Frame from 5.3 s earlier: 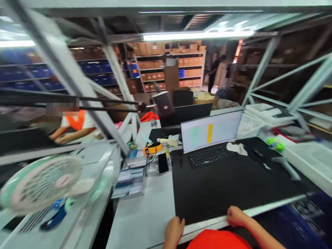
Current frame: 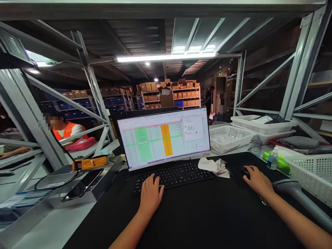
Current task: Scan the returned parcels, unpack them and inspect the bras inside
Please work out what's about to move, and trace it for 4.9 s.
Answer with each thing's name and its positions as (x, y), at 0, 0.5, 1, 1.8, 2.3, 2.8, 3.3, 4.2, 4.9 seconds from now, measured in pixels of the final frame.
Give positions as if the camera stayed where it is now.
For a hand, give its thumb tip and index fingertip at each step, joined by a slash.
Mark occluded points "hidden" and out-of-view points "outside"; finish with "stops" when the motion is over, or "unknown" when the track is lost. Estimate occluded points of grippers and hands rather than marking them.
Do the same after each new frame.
left hand: (160, 183)/(158, 177) (157, 185)/(153, 179) (159, 186)/(153, 180) stops

